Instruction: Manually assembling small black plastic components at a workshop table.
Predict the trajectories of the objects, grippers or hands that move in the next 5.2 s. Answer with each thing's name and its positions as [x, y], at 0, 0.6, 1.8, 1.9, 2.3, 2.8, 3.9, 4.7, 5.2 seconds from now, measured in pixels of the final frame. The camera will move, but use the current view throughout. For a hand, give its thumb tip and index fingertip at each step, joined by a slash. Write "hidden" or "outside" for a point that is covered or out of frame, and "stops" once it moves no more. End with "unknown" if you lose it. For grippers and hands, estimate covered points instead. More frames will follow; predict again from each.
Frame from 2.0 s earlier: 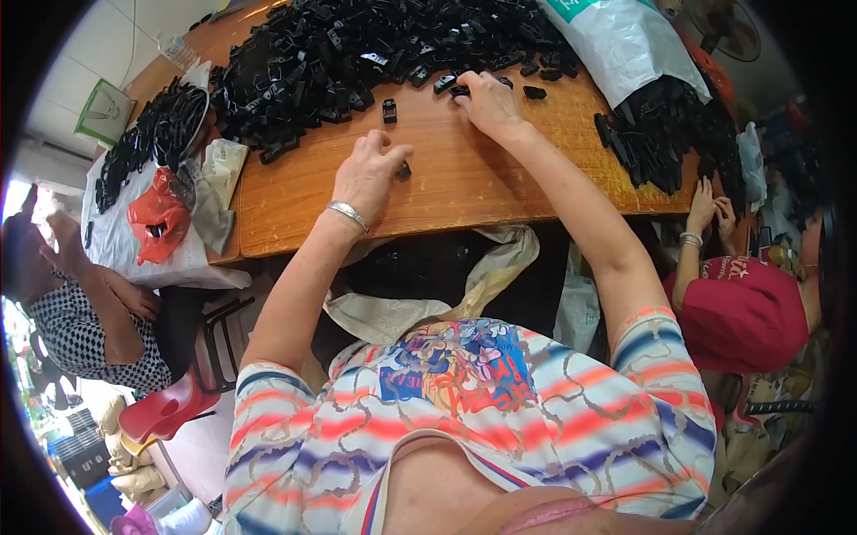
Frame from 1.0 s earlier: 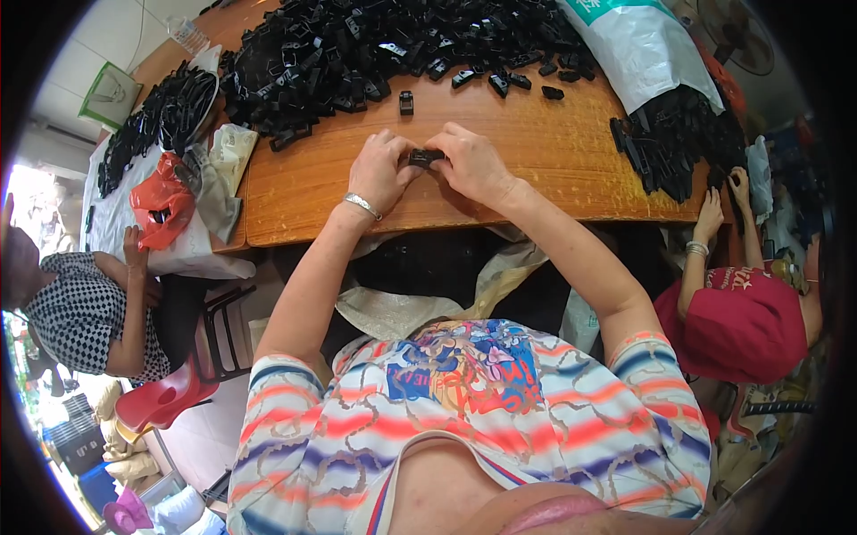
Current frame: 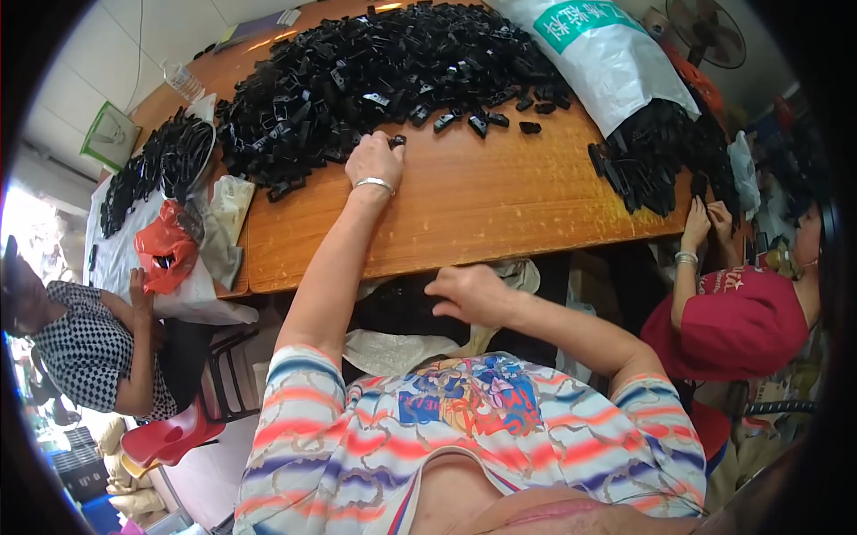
black plastic frame piece: [398, 140] [425, 178] [421, 185] [424, 187] hidden hidden hidden hidden hidden
black plastic insert: [443, 122] [443, 128] [427, 181] [429, 185] hidden hidden hidden hidden hidden
black plastic frame piece: hidden hidden hidden hidden hidden [402, 151] [413, 196] stops
black plastic insert: [478, 124] [478, 124] [478, 124] [478, 124] [478, 124] [478, 124] [471, 124] [477, 149] [431, 187]
left hand: [402, 145]/[385, 142] [413, 182]/[418, 173] [410, 177]/[402, 178] [411, 183]/[403, 183] [363, 171]/[353, 138] [398, 173]/[409, 151] [409, 205]/[414, 191] [402, 203]/[395, 189] [405, 203]/[397, 189]
right hand: [438, 310]/[434, 294] [447, 125]/[441, 119] [421, 190]/[423, 176] [420, 194]/[423, 179] [439, 296]/[436, 277] [466, 233]/[467, 229] [466, 129]/[471, 116] [474, 154]/[476, 145] [430, 194]/[428, 178]

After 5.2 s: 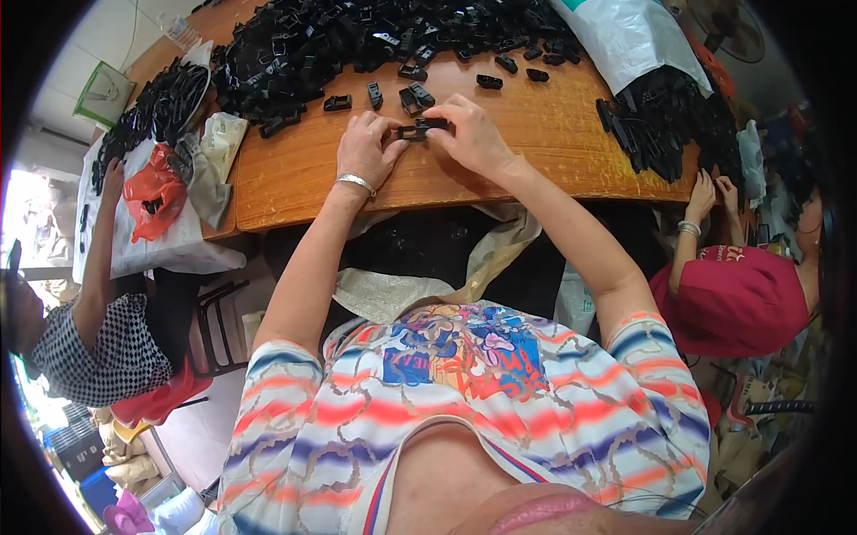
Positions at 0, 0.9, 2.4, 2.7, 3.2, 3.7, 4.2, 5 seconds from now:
black plastic frame piece: [410, 132] [425, 146] hidden hidden hidden hidden hidden hidden
black plastic insert: [431, 123] [431, 143] hidden hidden hidden hidden hidden hidden
black plastic frame piece: [408, 100] [408, 100] [417, 137] [419, 137] [417, 136] [413, 137] [431, 154] hidden
black plastic insert: [489, 82] [489, 82] [477, 106] [480, 104] [462, 111] [424, 135] [436, 157] hidden
black plastic frame piece: [422, 95] [422, 95] [422, 95] [422, 95] [422, 95] [422, 95] [422, 95] [421, 121]
left hand: [402, 140]/[395, 126] [414, 140]/[399, 140] [411, 151]/[405, 132] [412, 150]/[407, 130] [412, 146]/[405, 130] [415, 147]/[409, 133] [417, 148]/[411, 143] [415, 138]/[410, 121]
right hand: [430, 131]/[428, 115] [428, 154]/[423, 136] [482, 111]/[476, 99] [474, 105]/[488, 92] [463, 118]/[468, 107] [426, 143]/[423, 128] [430, 167]/[430, 148] [497, 63]/[492, 57]

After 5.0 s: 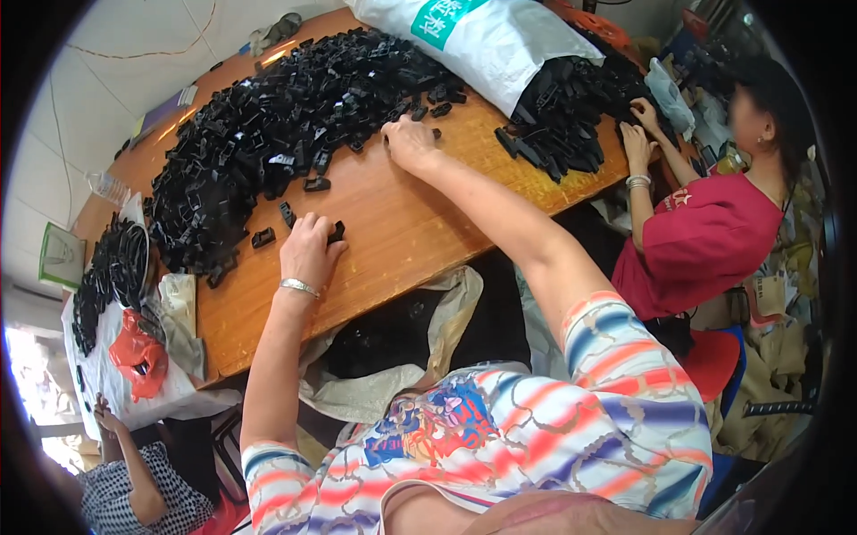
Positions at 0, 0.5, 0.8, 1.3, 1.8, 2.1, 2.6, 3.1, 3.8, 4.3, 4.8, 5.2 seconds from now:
black plastic frame piece: [335, 233] [333, 242] [337, 236] [338, 242] [366, 319] hidden hidden hidden hidden hidden hidden hidden
black plastic insert: [387, 138] [376, 194] [350, 207] [343, 238] [369, 318] hidden hidden hidden hidden hidden hidden hidden
black plastic frame piece: [288, 214] [288, 214] [288, 214] [288, 214] [288, 220] [300, 221] [330, 240] [331, 238] [329, 241] [349, 248] hidden hidden
black plastic insert: [435, 134] [435, 134] [435, 134] [435, 134] [435, 134] [435, 134] [416, 147] [395, 179] [335, 235] [352, 246] hidden hidden
black plastic frame piece: [262, 238] [262, 238] [262, 238] [262, 238] [262, 238] [262, 238] [262, 238] [262, 238] [262, 238] [262, 238] [275, 225] [328, 235]
left hand: [339, 245]/[328, 231] [331, 253]/[321, 237] [336, 245]/[324, 234] [331, 239]/[327, 240] [294, 227]/[296, 210] [294, 224]/[297, 218] [334, 246]/[324, 221] [329, 246]/[318, 235] [332, 246]/[323, 237] [339, 242]/[331, 243] [278, 228]/[275, 215] [328, 245]/[321, 226]
right hand: [390, 135]/[383, 131] [375, 189]/[382, 189] [353, 212]/[353, 199] [344, 244]/[340, 229] [379, 324]/[373, 306] [397, 224]/[398, 219] [407, 154]/[413, 136] [399, 183]/[393, 170] [342, 236]/[335, 225] [351, 254]/[354, 240] [371, 315]/[366, 302] [353, 150]/[362, 136]

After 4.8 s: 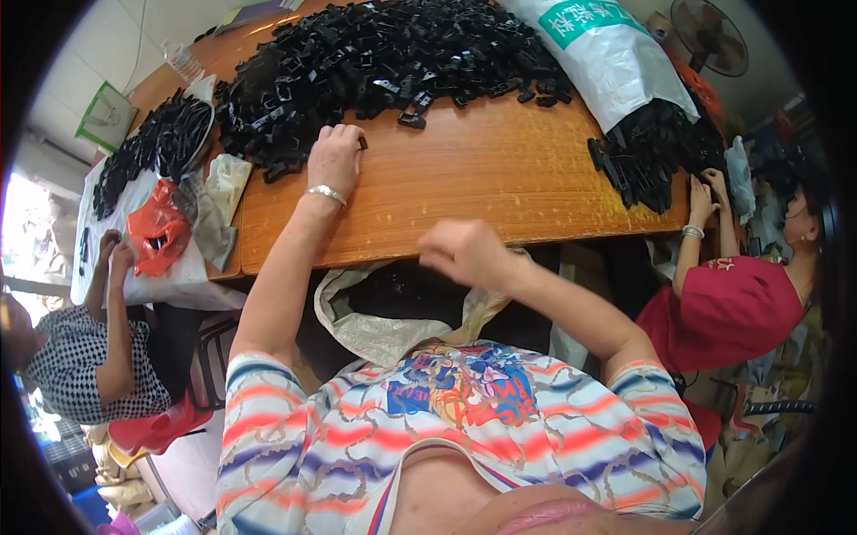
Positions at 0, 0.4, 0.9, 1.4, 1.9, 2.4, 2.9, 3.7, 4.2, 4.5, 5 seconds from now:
black plastic frame piece: [360, 142] [411, 171] [412, 169] [412, 171] [425, 210] hidden hidden hidden hidden hidden hidden
black plastic insert: hidden [462, 101] [431, 146] [420, 168] [431, 208] hidden hidden hidden hidden hidden hidden
black plastic frame piece: [411, 122] [411, 122] [411, 122] [411, 122] [411, 122] [412, 131] [433, 167] [416, 172] [416, 247] hidden hidden
black plastic insert: hidden hidden [455, 101] [455, 101] [455, 101] [455, 101] [458, 110] [421, 170] [421, 244] hidden hidden
black plastic frame piece: hidden hidden hidden hidden hidden hidden hidden hidden hidden [359, 133] [395, 164]
left hand: [358, 148]/[360, 134] [403, 182]/[403, 162] [403, 179]/[397, 165] [405, 176]/[399, 165] [412, 169]/[410, 164] [409, 135]/[403, 122] [422, 177]/[431, 167] [412, 173]/[405, 169] [372, 154]/[363, 137] [347, 136]/[346, 129] [402, 156]/[397, 157]
right hand: [425, 261]/[425, 247] [454, 105]/[466, 96] [437, 152]/[435, 141] [423, 172]/[419, 161] [434, 218]/[435, 202] [454, 184]/[453, 175] [460, 115]/[459, 105] [421, 178]/[419, 168] [423, 259]/[418, 239] [427, 311]/[419, 295] [484, 130]/[481, 129]

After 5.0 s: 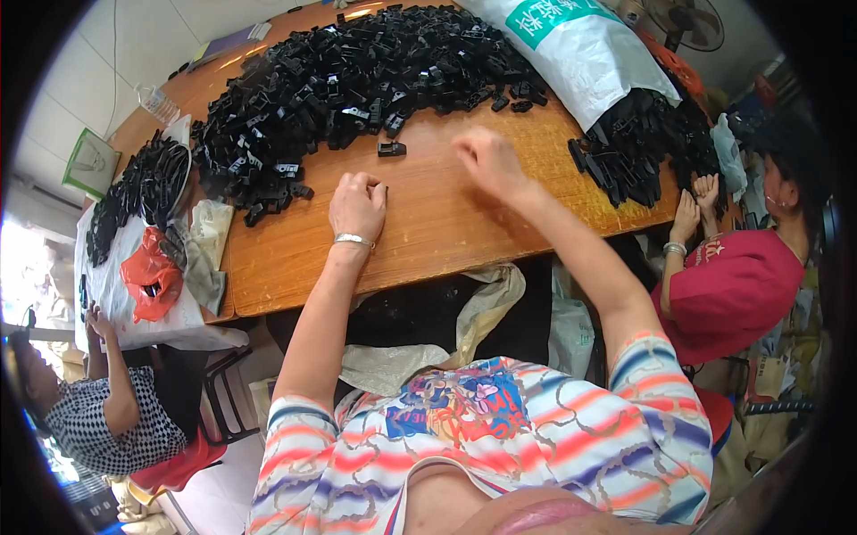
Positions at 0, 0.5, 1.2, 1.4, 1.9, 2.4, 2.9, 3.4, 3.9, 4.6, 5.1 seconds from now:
black plastic frame piece: [374, 191] [385, 207] [385, 207] [388, 210] [404, 247] hidden hidden hidden hidden hidden hidden
black plastic insert: hidden [441, 118] [397, 202] [397, 205] [411, 243] hidden hidden hidden hidden hidden hidden
black plastic frame piece: [391, 150] [391, 150] [391, 150] [391, 150] [391, 150] [393, 151] [408, 197] [394, 204] [391, 202] [413, 288] hidden
black plastic insert: hidden hidden hidden hidden hidden hidden [473, 110] [408, 192] [403, 196] [418, 285] hidden
left hand: [379, 182]/[375, 183] [367, 213]/[384, 192] [387, 220]/[378, 205] [389, 218]/[384, 212] [384, 210]/[378, 209] [394, 155]/[386, 142] [406, 200]/[410, 188] [395, 212]/[389, 191] [398, 211]/[389, 193] [373, 156]/[369, 133] [371, 151]/[379, 126]
right hand: [458, 146]/[456, 145] [443, 110]/[439, 105] [397, 210]/[394, 197] [398, 214]/[394, 199] [410, 255]/[408, 238] [459, 184]/[457, 182] [479, 105]/[473, 101] [411, 198]/[406, 183] [407, 202]/[402, 192] [425, 296]/[419, 278] [438, 186]/[435, 182]

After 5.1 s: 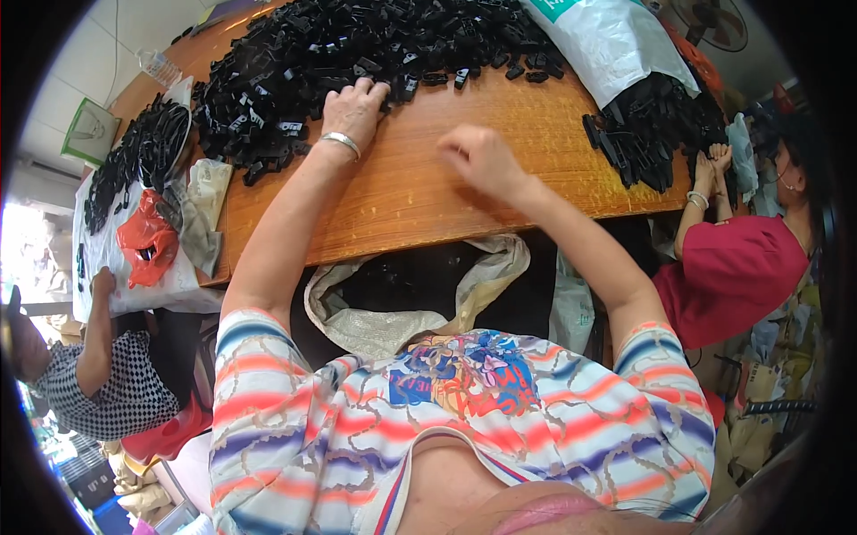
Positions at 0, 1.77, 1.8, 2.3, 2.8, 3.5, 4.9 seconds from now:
black plastic frame piece: hidden [407, 167] [405, 171] [402, 168] [412, 236] hidden hidden
black plastic insert: hidden [416, 162] [414, 165] [416, 198] [417, 232] hidden hidden
black plastic frame piece: [380, 104] [382, 138] stops
black plastic frame piece: hidden hidden hidden hidden hidden [384, 163] [391, 179]
left hand: [376, 111]/[386, 86] [400, 175]/[395, 164] [400, 173]/[394, 165] [403, 167]/[392, 164] [387, 168]/[376, 156] [379, 163]/[373, 148] [383, 191]/[373, 166]
right hand: [444, 149]/[441, 144] [416, 168]/[410, 155] [415, 169]/[410, 154] [406, 174]/[411, 162] [426, 237]/[426, 221] [393, 173]/[385, 157] [436, 166]/[430, 161]

